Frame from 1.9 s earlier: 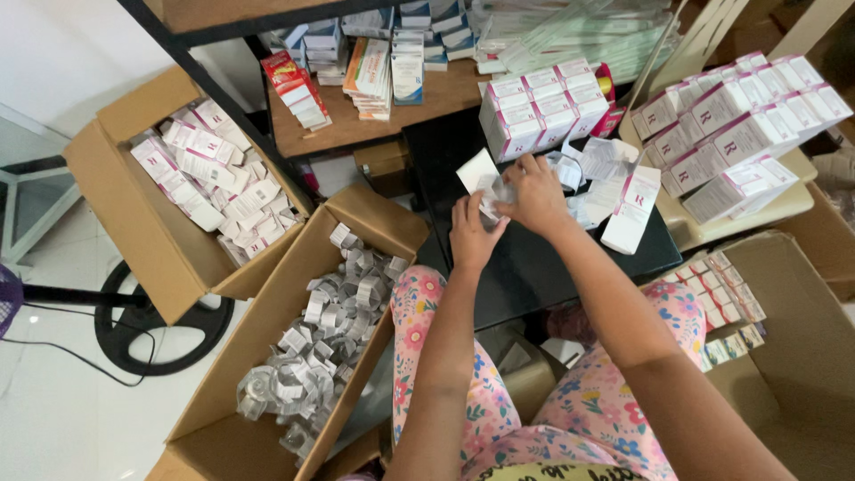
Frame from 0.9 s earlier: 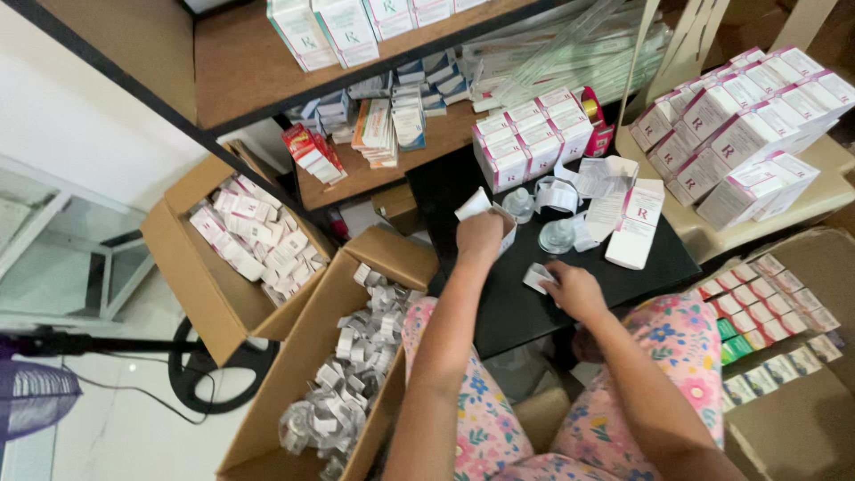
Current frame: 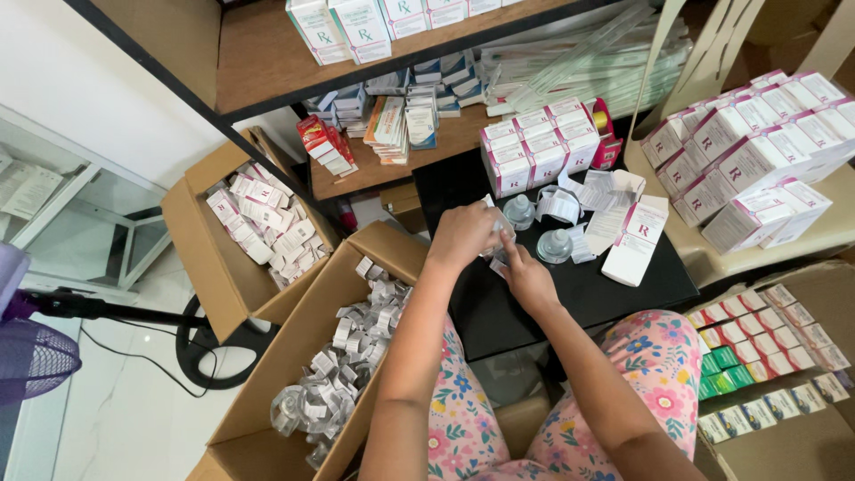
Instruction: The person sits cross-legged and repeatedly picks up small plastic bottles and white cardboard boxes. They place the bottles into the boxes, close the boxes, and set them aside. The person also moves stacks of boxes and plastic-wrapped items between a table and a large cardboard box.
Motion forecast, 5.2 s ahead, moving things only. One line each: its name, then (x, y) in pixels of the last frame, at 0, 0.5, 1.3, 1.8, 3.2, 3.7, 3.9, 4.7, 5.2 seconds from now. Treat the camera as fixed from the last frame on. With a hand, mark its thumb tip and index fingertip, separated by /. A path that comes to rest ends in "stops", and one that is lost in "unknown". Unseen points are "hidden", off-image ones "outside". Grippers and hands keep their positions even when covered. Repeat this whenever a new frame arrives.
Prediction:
white and pink Rx medicine box: (492, 240) (483, 249) (473, 235) (473, 235) (473, 235) (472, 238) (463, 237) stops
small clear plastic bottle: (497, 230) (492, 226) (515, 258) (537, 280) (538, 281) (529, 259) (498, 239) (489, 239) (497, 241)
white paper label strip: (500, 267) (501, 269) (527, 266) (545, 264) hidden (514, 265) (489, 255) hidden hidden
left hand: (499, 235)/(494, 227) (485, 223)/(480, 210) (512, 261)/(508, 237) (549, 293)/(527, 257) (537, 294)/(520, 278) (497, 264)/(466, 235) stops
right hand: (502, 272)/(506, 231) (503, 274)/(509, 231) (531, 277)/(532, 245) (544, 271)/(557, 254) (536, 299)/(553, 261) (521, 274)/(538, 247) (493, 254)/(504, 233) (486, 260)/(490, 222) (498, 262)/(497, 229)

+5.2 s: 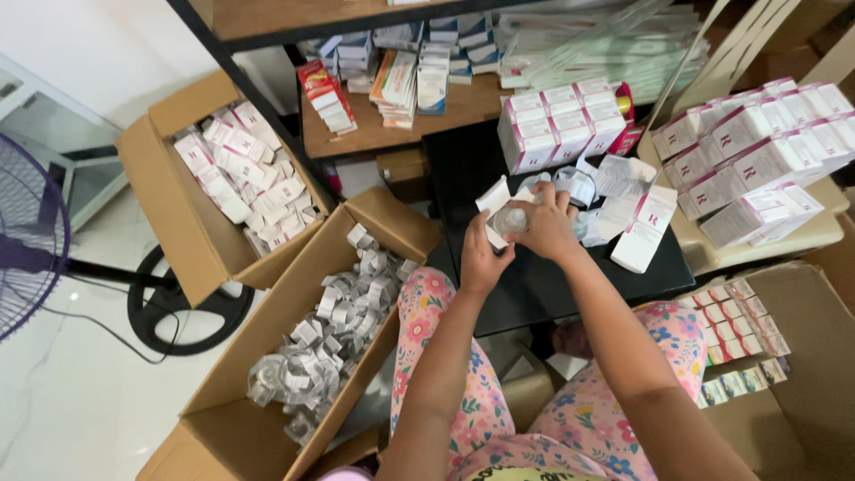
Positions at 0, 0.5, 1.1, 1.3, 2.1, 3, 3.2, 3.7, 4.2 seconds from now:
white and pink Rx medicine box: (498, 216) (502, 215) (518, 226) (520, 230) (518, 232) (518, 227) (473, 185) (473, 136) (479, 131)
left hand: (511, 245)/(485, 210) (511, 246)/(488, 211) (515, 246)/(510, 236) (515, 248)/(510, 238) (505, 239)/(495, 231) (511, 246)/(502, 224) (470, 203)/(458, 186) (470, 151)/(460, 126) (481, 156)/(454, 124)
right hand: (510, 242)/(511, 208) (513, 231)/(516, 205) (527, 238)/(536, 218) (542, 219)/(552, 191) (535, 240)/(537, 235) (539, 236)/(534, 227) (566, 224)/(561, 208) (598, 206)/(597, 193) (603, 202)/(603, 188)

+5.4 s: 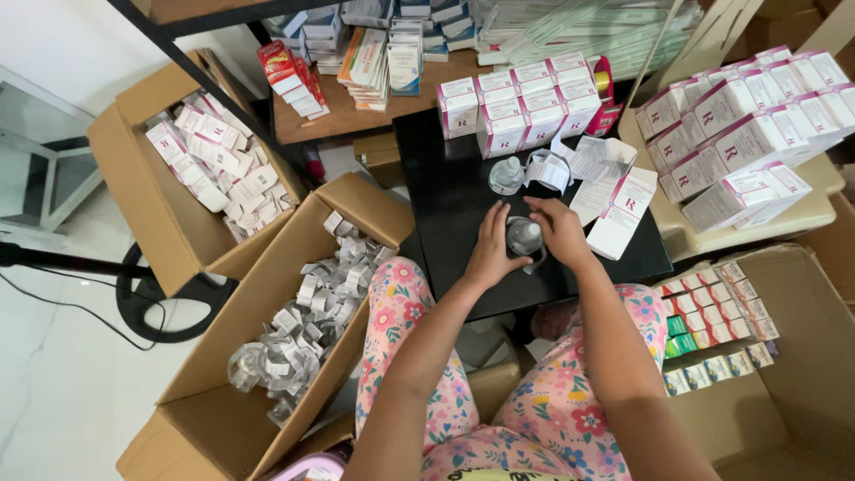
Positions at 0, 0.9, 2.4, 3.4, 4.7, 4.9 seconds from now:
small clear plastic bottle: (524, 237) (517, 230) (509, 214) stops
small clear plastic bottle: hidden hidden hidden (305, 339) (339, 216) (441, 194)
left hand: (529, 262)/(505, 206) (521, 249)/(501, 216) (352, 229)/(336, 213) (283, 331)/(275, 343) (345, 217)/(331, 203) (451, 191)/(436, 181)
right hand: (534, 215)/(528, 201) (524, 246)/(535, 225) (459, 225)/(476, 195) (325, 321)/(312, 307) (381, 229)/(376, 217) (514, 206)/(513, 196)

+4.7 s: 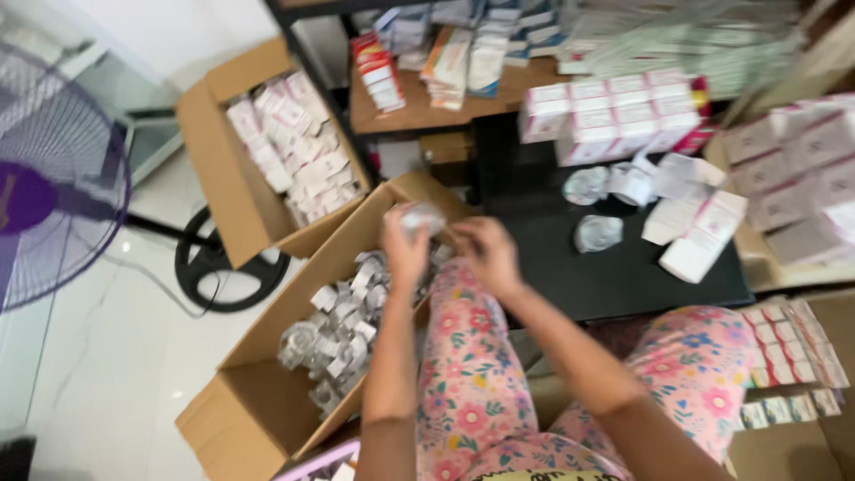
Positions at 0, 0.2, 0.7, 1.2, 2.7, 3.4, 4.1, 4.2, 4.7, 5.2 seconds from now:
white and pink Rx medicine box: (703, 237) (703, 237) (703, 237) (703, 237) (587, 231) (583, 223) (581, 228) (580, 228) (578, 231) (648, 195)
small clear plastic bottle: (597, 232) (597, 232) (604, 236) (605, 238) (646, 236) stops
small clear plastic bottle: (421, 222) (550, 213) (617, 223) stops
left hand: (423, 223)/(412, 208) (533, 209)/(519, 197) (558, 247)/(534, 195) (561, 246)/(528, 193) (579, 236)/(581, 221) (592, 255)/(599, 241) (609, 261)/(619, 260) (609, 262)/(617, 259) (612, 264)/(619, 259) (601, 263)/(558, 199)
right hand: (462, 240)/(459, 227) (603, 232)/(604, 222) (572, 261)/(639, 209) (575, 263)/(635, 217) (636, 262)/(608, 251) (709, 227)/(635, 220) (643, 246)/(660, 231) (645, 246)/(662, 232) (654, 238)/(653, 226) (727, 233)/(723, 217)

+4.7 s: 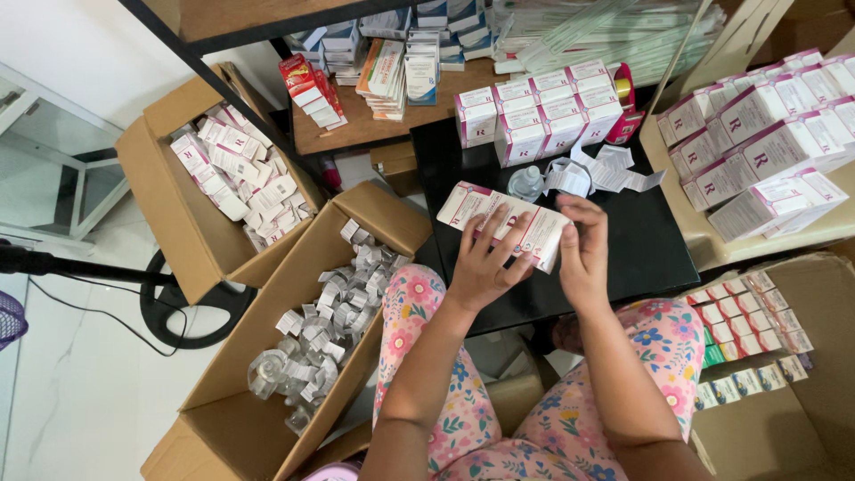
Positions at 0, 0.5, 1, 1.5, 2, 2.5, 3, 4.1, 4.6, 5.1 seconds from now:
white and pink Rx medicine box: (505, 226) (571, 181) (438, 192) (445, 181) (471, 195) (464, 201) (465, 204) (507, 222) (507, 216) (511, 214)
small clear plastic bottle: (547, 227) (547, 227) (547, 227) (547, 226) (550, 228) (513, 269) (512, 252) (546, 221) (538, 232) (524, 238)
left hand: (536, 255)/(530, 251) (524, 255)/(470, 198) (461, 213)/(407, 190) (473, 207)/(416, 182) (479, 223)/(453, 197) (490, 226)/(448, 194) (496, 224)/(441, 194) (508, 252)/(501, 213) (505, 252)/(491, 208) (510, 254)/(498, 209)
right hand: (568, 225)/(568, 214) (635, 212)/(633, 197) (531, 246)/(587, 189) (541, 243)/(567, 208) (543, 242)/(568, 207) (518, 286)/(514, 241) (509, 271)/(520, 221) (516, 238)/(546, 205) (519, 248)/(535, 214) (523, 253)/(532, 213)

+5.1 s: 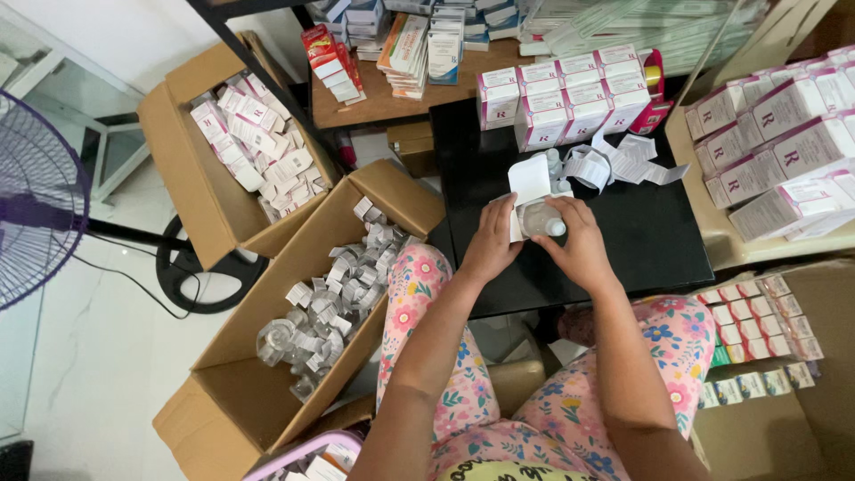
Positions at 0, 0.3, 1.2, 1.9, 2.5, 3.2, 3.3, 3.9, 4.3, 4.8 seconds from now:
white and pink Rx medicine box: (526, 200) (529, 207) (523, 202) (519, 208) (517, 203) (491, 129) (495, 126) (502, 128) stops
small clear plastic bottle: (562, 187) (562, 187) (562, 187) (562, 187) (562, 187) (562, 187) (562, 187) (562, 187) (550, 202) (539, 248)
white paper label strip: hidden hidden hidden hidden hidden hidden hidden (600, 176) (605, 205) (566, 251)
left hand: (522, 241)/(513, 194) (531, 245)/(533, 206) (522, 229)/(516, 205) (505, 211)/(492, 203) (520, 229)/(513, 195) (485, 151)/(485, 118) (487, 151)/(488, 117) (520, 186)/(495, 146) (553, 221)/(539, 192) (539, 268)/(522, 212)
right hand: (536, 240)/(549, 200) (537, 228)/(553, 206) (543, 210)/(540, 206) (535, 217)/(538, 202) (528, 227)/(525, 208) (554, 208)/(555, 187) (552, 207)/(553, 187) (600, 197)/(610, 180) (614, 196)/(618, 196) (558, 237)/(554, 231)

